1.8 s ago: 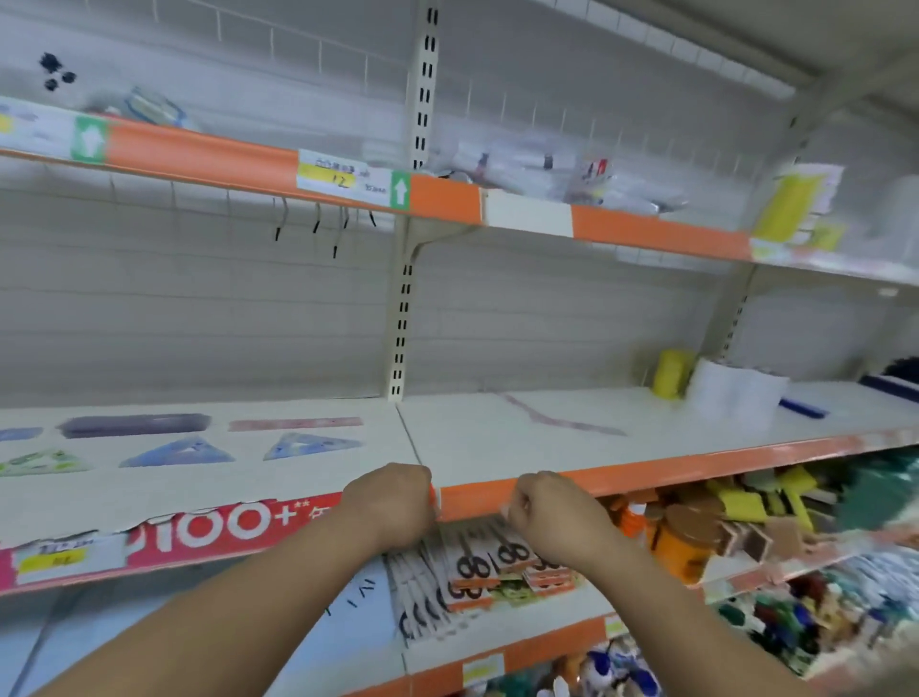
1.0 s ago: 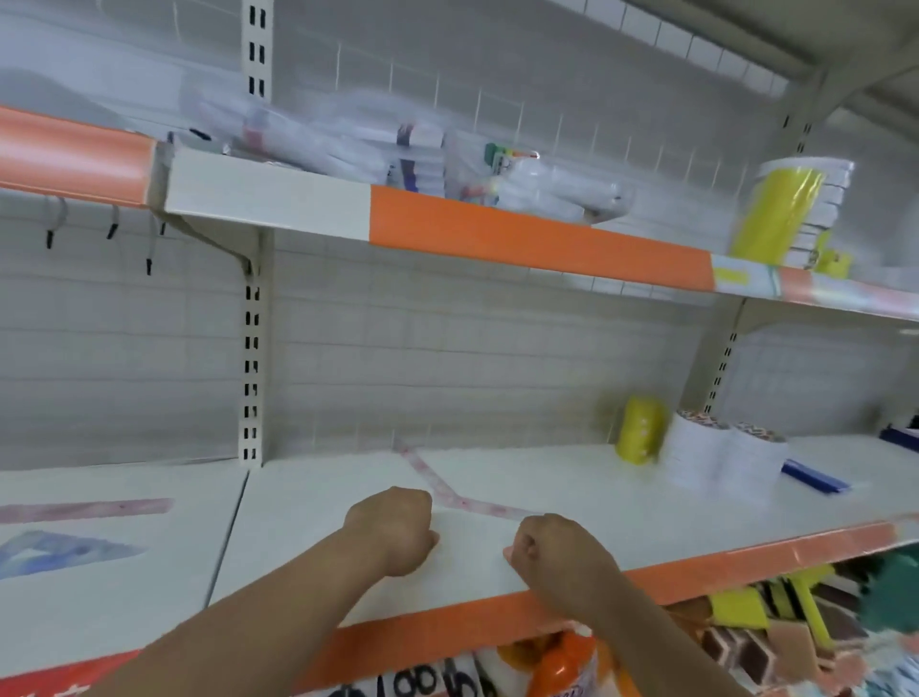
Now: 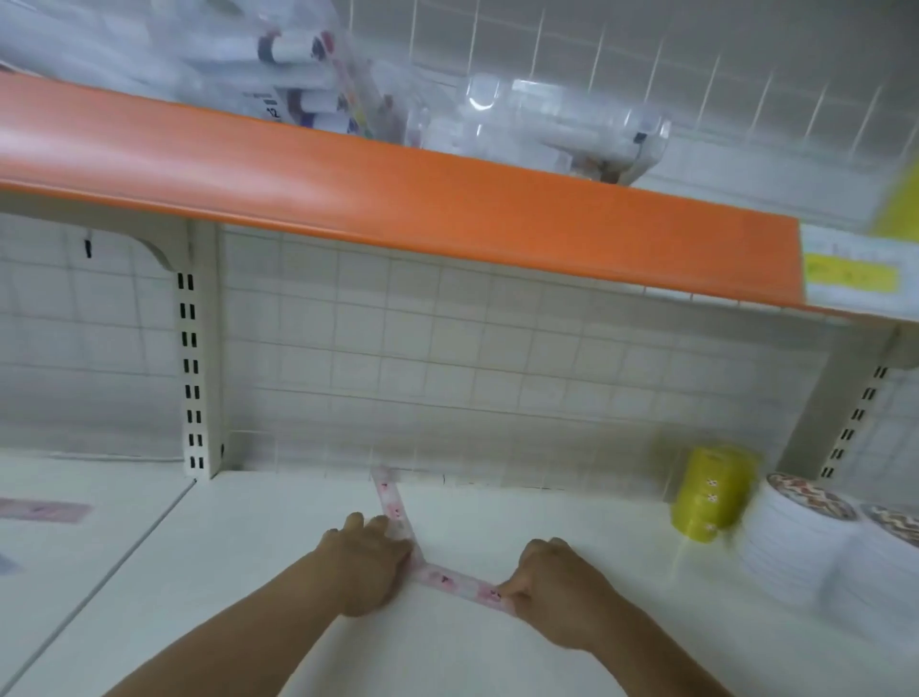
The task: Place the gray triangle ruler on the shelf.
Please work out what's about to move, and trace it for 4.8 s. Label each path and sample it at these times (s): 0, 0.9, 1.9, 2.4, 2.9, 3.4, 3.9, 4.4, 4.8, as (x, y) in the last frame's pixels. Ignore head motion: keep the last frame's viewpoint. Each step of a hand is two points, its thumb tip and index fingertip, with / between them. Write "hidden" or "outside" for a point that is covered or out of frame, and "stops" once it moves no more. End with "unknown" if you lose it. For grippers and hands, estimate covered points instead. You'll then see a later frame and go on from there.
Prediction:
pink transparent straight ruler: (398, 519) (336, 562) (233, 579) outside hidden hidden outside outside outside
pink transparent straight ruler: (471, 589) (515, 578) (427, 552) (119, 607) outside outside outside outside outside
left hand: (382, 571)/(403, 540) (416, 564)/(404, 546) (365, 573)/(364, 523) outside/(52, 574) outside outside outside outside outside
right hand: (496, 587)/(484, 593) (546, 576)/(531, 563) (440, 553)/(430, 530) (122, 618)/(130, 569) outside outside outside outside outside

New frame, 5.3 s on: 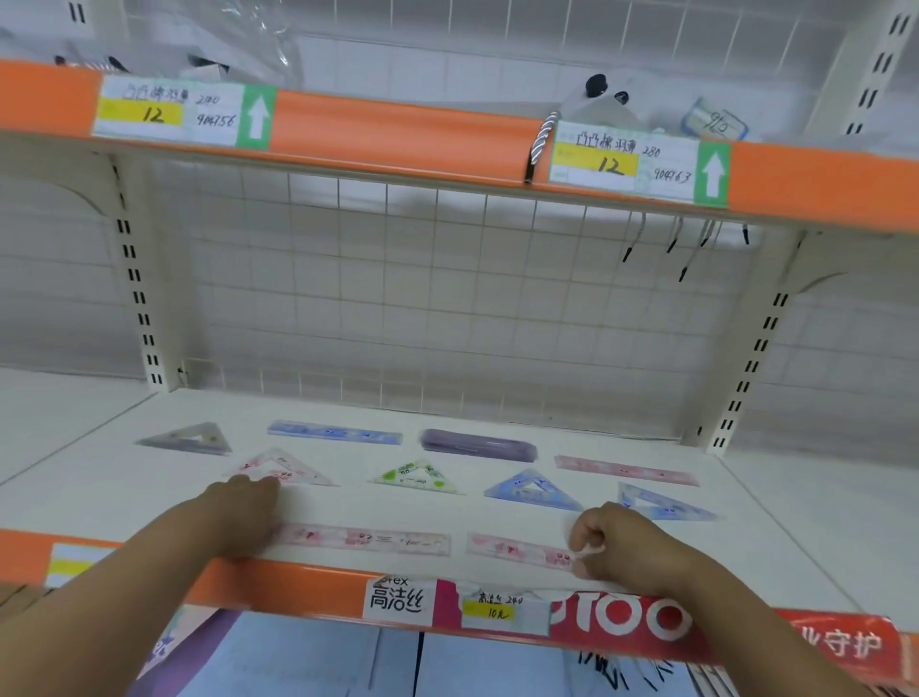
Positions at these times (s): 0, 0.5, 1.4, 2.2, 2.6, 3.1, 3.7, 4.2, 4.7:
pink transparent straight ruler: (358, 539) (360, 539) (373, 534) (373, 534) (373, 534) (373, 534) (341, 536) (340, 530) (369, 512)
pink transparent straight ruler: (538, 555) (543, 550) (573, 497) (611, 459) (612, 461) (611, 464) (638, 470) stops
left hand: (283, 506)/(269, 489) (271, 508)/(255, 500) (260, 505)/(249, 496) (349, 509)/(333, 492) (490, 562)/(458, 520) (488, 556)/(456, 516) (264, 524)/(260, 520) (260, 534)/(263, 518) (265, 533)/(271, 513)
right hand: (569, 566)/(570, 552) (569, 557)/(567, 545) (578, 511)/(585, 523) (616, 468)/(607, 458) (612, 475)/(611, 468) (609, 467)/(603, 452) (390, 542)/(394, 514) (410, 526)/(406, 515) (436, 500)/(403, 494)

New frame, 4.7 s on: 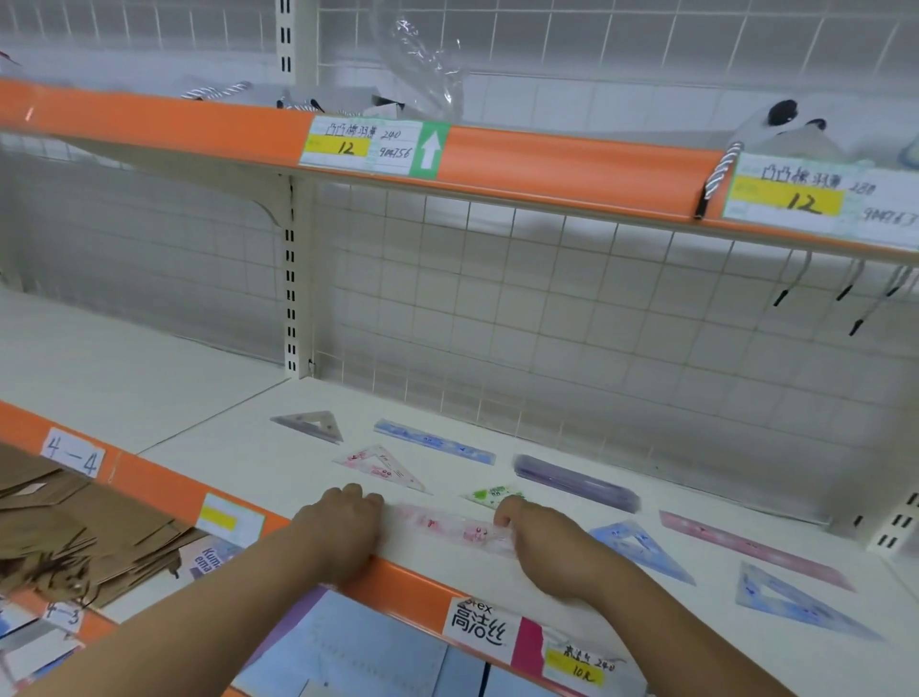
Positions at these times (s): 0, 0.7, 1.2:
pink transparent straight ruler: (462, 529) (673, 529) (750, 537)
left hand: (365, 525)/(371, 508) (619, 610)/(591, 555) (646, 639)/(620, 577)
right hand: (527, 532)/(493, 517) (700, 554)/(690, 531) (774, 563)/(776, 551)

